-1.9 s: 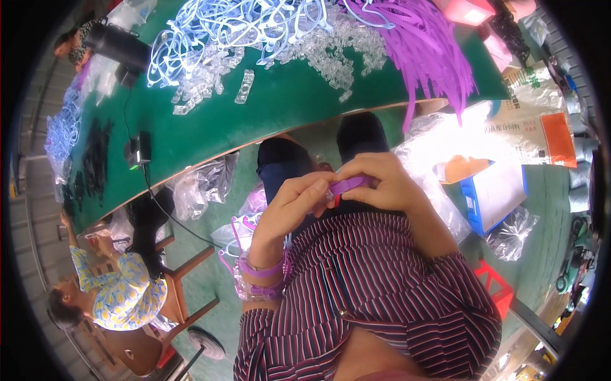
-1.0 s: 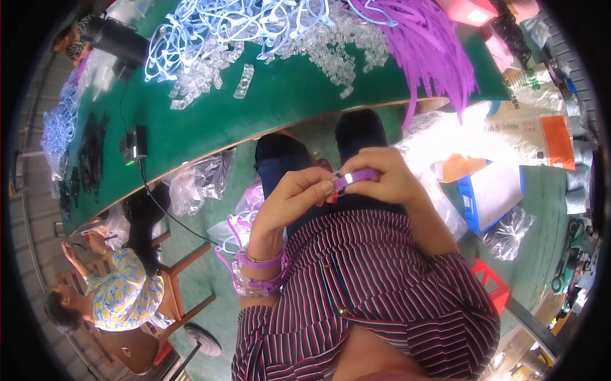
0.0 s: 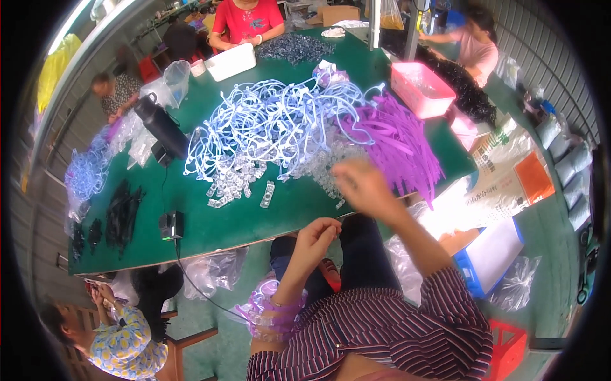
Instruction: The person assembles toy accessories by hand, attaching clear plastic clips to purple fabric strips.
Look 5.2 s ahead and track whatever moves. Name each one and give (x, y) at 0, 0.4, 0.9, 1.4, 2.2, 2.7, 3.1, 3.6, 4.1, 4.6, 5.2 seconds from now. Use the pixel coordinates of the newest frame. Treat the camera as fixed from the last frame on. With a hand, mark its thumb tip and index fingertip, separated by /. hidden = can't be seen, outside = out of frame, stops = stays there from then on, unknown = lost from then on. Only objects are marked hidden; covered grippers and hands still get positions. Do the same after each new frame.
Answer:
light blue goggle frame: (357, 130) (352, 129) (326, 246) (352, 266) (318, 244) (302, 248) (303, 255) (328, 258) (340, 271) (343, 267) (347, 275)
purple strap: (387, 204) (387, 204) (387, 204) (389, 199) (332, 257) (336, 261) (347, 263) (343, 270) (341, 263) (353, 242) (347, 242)
left hand: (334, 231)/(339, 227) (345, 255)/(348, 250) (362, 266)/(364, 248) (347, 267)/(350, 262) (317, 250)/(318, 239) (321, 255)/(319, 245) (332, 259)/(332, 247) (337, 267)/(338, 260) (337, 270)/(342, 266) (339, 267)/(344, 268) (347, 269)/(350, 270)
right hand: (344, 185)/(336, 172) (375, 143)/(372, 138) (374, 263)/(372, 255) (398, 209)/(393, 201) (340, 252)/(335, 248) (332, 250)/(328, 252) (339, 248)/(334, 251) (346, 254)/(341, 256) (351, 243)/(351, 242) (364, 225)/(357, 232) (349, 239)/(350, 241)

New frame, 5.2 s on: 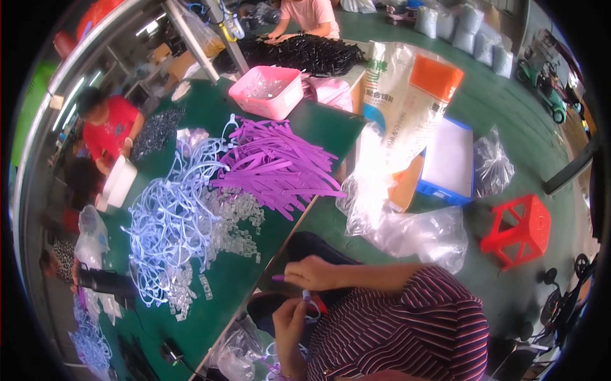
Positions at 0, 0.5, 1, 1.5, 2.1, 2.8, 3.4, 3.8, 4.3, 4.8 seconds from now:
light blue goggle frame: (310, 305) (297, 288) (295, 299) (293, 295) (286, 287) (286, 294) (287, 296) (287, 296) (284, 302) (288, 307)
purple strap: (288, 280) (290, 258) (297, 266) (293, 270) (272, 275) (276, 283) (267, 283) (269, 274) (270, 295) (272, 298)
clear plastic buckle: (205, 287) (205, 287) (205, 287) (205, 287) (205, 287) (205, 287) (205, 287) (222, 284) (257, 301) (263, 302)
small clear plastic clip: hidden hidden (258, 257) (247, 265) (259, 275) hidden hidden hidden hidden hidden
left hand: (302, 303)/(307, 301) (306, 289)/(302, 283) (258, 262)/(253, 261) (250, 270)/(242, 268) (261, 281)/(253, 277) (267, 285)/(273, 284) (235, 285)/(231, 283) (221, 288)/(220, 286) (244, 303)/(257, 300) (251, 305)/(264, 304)
right hand: (287, 277)/(291, 276) (289, 255)/(290, 259) (296, 261)/(298, 268) (293, 267)/(295, 273) (276, 272)/(281, 276) (278, 284)/(282, 282) (271, 285)/(271, 280) (278, 279)/(272, 274) (280, 295)/(273, 289) (279, 298)/(271, 293)

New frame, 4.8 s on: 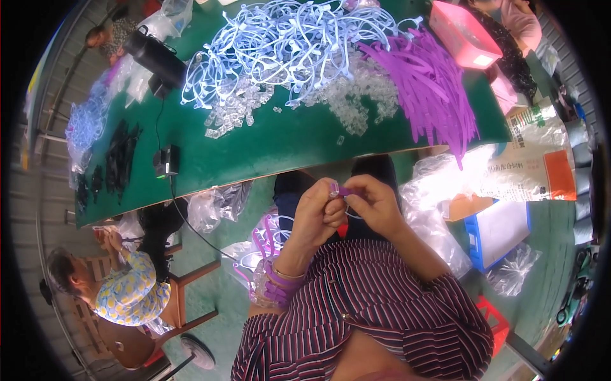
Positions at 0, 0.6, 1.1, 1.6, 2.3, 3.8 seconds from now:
light blue goggle frame: (351, 213) (352, 211) (341, 224) (358, 202) (350, 231) hidden
purple strap: (346, 191) (354, 198) (342, 203) (349, 197) (353, 215) (357, 204)
clear plastic buckle: (334, 189) (344, 201) hidden hidden hidden (343, 207)
left hand: (319, 181)/(333, 190) (343, 195)/(345, 193) (329, 196)/(333, 200) (336, 198)/(343, 202) (342, 210)/(345, 220) (329, 197)/(342, 205)
right hand: (349, 197)/(346, 186) (364, 197)/(363, 197) (345, 208)/(344, 196) (347, 200)/(348, 188) (360, 204)/(360, 216) (352, 215)/(348, 199)

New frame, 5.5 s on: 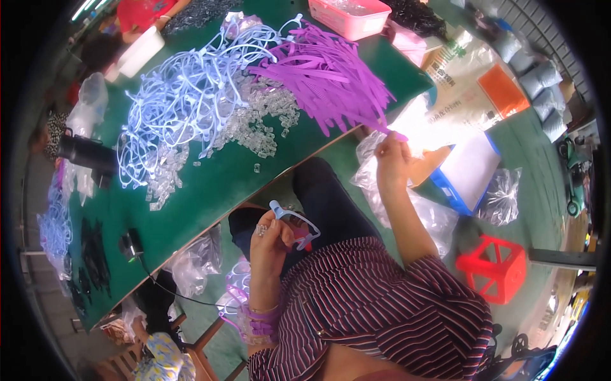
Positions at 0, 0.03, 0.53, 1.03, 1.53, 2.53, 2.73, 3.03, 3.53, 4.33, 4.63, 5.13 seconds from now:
light blue goggle frame: (296, 225) (297, 225) (276, 214) (262, 225) (259, 235) (292, 232) (299, 232) (298, 243) (313, 229) (290, 193) (303, 225) (290, 223)
purple strap: (300, 232) (301, 233) (271, 232) (243, 231) (237, 244) (264, 230) (267, 226) (270, 234) (274, 227) (278, 233) (280, 236) hidden
purple strap: (382, 130) (388, 132) (312, 233) (309, 238) (317, 242) (300, 213) (291, 201) (322, 202) (296, 178) (298, 177) (282, 195) (296, 210)
clear plastic buckle: (262, 230) (261, 231) (260, 237) (272, 244) (291, 245) (280, 246) (285, 239) (285, 250) (298, 235) (251, 182) (246, 205) (256, 220)
small clear plastic clip: (257, 168) (257, 168) (257, 168) (257, 168) (257, 168) (257, 168) (257, 168) (257, 168) (257, 168) (264, 170) (270, 191) hidden
left hand: (275, 222)/(281, 209) (276, 222)/(282, 210) (272, 221)/(275, 208) (278, 229)/(274, 217) (288, 231)/(281, 212) (299, 238)/(302, 233) (298, 232)/(303, 229) (308, 247)/(310, 245) (311, 232)/(311, 226) (264, 172)/(258, 173) (264, 194)/(269, 192) (274, 208)/(280, 214)
right hand: (391, 137)/(387, 139) (393, 137)/(389, 138) (307, 218)/(302, 216) (288, 218)/(287, 220) (292, 215)/(290, 220) (304, 183)/(303, 184) (298, 204)/(296, 209) (327, 147)/(321, 157) (298, 184)/(300, 184) (305, 181)/(302, 184) (290, 196)/(292, 197) (287, 215)/(288, 204)

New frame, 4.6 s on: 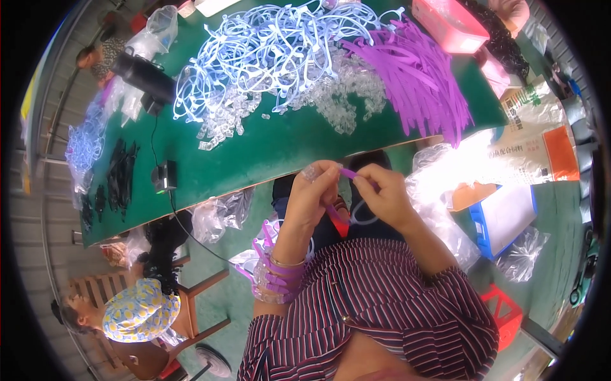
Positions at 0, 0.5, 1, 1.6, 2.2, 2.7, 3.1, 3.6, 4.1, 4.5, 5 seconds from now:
light blue goggle frame: (361, 211) (348, 205) (336, 199) (348, 216) (337, 227) (340, 224) (336, 221) (326, 235) (332, 210) (336, 190) (332, 192)
purple strap: (334, 214) hidden hidden hidden hidden hidden hidden (318, 237) (320, 230) hidden hidden
purple strap: (350, 175) (358, 194) (352, 194) (336, 199) (334, 201) (337, 201) (342, 199) (340, 203) (340, 204) (341, 208) (342, 223)
clear plastic buckle: (310, 172) (316, 191) (300, 190) (309, 193) (319, 196) (320, 197) (333, 200) hidden hidden hidden hidden
left hand: (332, 168)/(337, 167) (339, 185)/(341, 193) (323, 182)/(328, 190) (341, 204)/(345, 201) (305, 188)/(321, 198) (305, 191)/(321, 198) (326, 197)/(328, 200) (324, 202)/(328, 202) (330, 205)/(334, 207) (341, 213)/(340, 215) (332, 220)/(336, 230)
right hand: (358, 179)/(359, 180) (348, 196)/(352, 186) (354, 198)/(356, 190) (352, 206)/(348, 192) (344, 208)/(339, 195) (340, 209)/(335, 196) (342, 200)/(344, 192) (340, 211)/(335, 197) (339, 211)/(335, 199) (344, 205)/(348, 209) (348, 214)/(350, 226)

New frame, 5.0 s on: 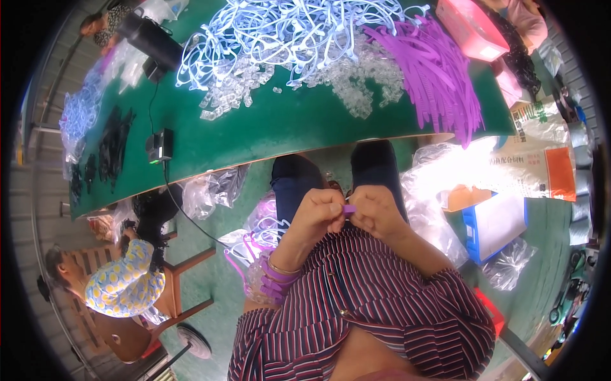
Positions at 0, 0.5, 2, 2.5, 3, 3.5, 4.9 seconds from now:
light blue goggle frame: (341, 176) (338, 177) (312, 171) (253, 203) (276, 183) (278, 186) (301, 190)
purple strap: (349, 209) (349, 190) (313, 164) (253, 233) (274, 197) (276, 201) (281, 205)
clear plastic buckle: hidden (341, 193) (317, 183) hidden hidden hidden hidden
light blue goggle frame: hidden hidden hidden hidden (359, 47) (372, 42) (394, 77)
left hand: (340, 205)/(342, 215) (336, 192)/(345, 199) (304, 177)/(319, 169) (359, 148)/(368, 144) (317, 100)/(320, 96) (313, 101)/(315, 97) (309, 93)/(308, 92)
right hand: (356, 200)/(357, 213) (347, 198)/(343, 184) (324, 191)/(323, 179) (266, 240)/(258, 232) (367, 51)/(373, 41) (374, 45)/(376, 50) (390, 111)/(390, 106)

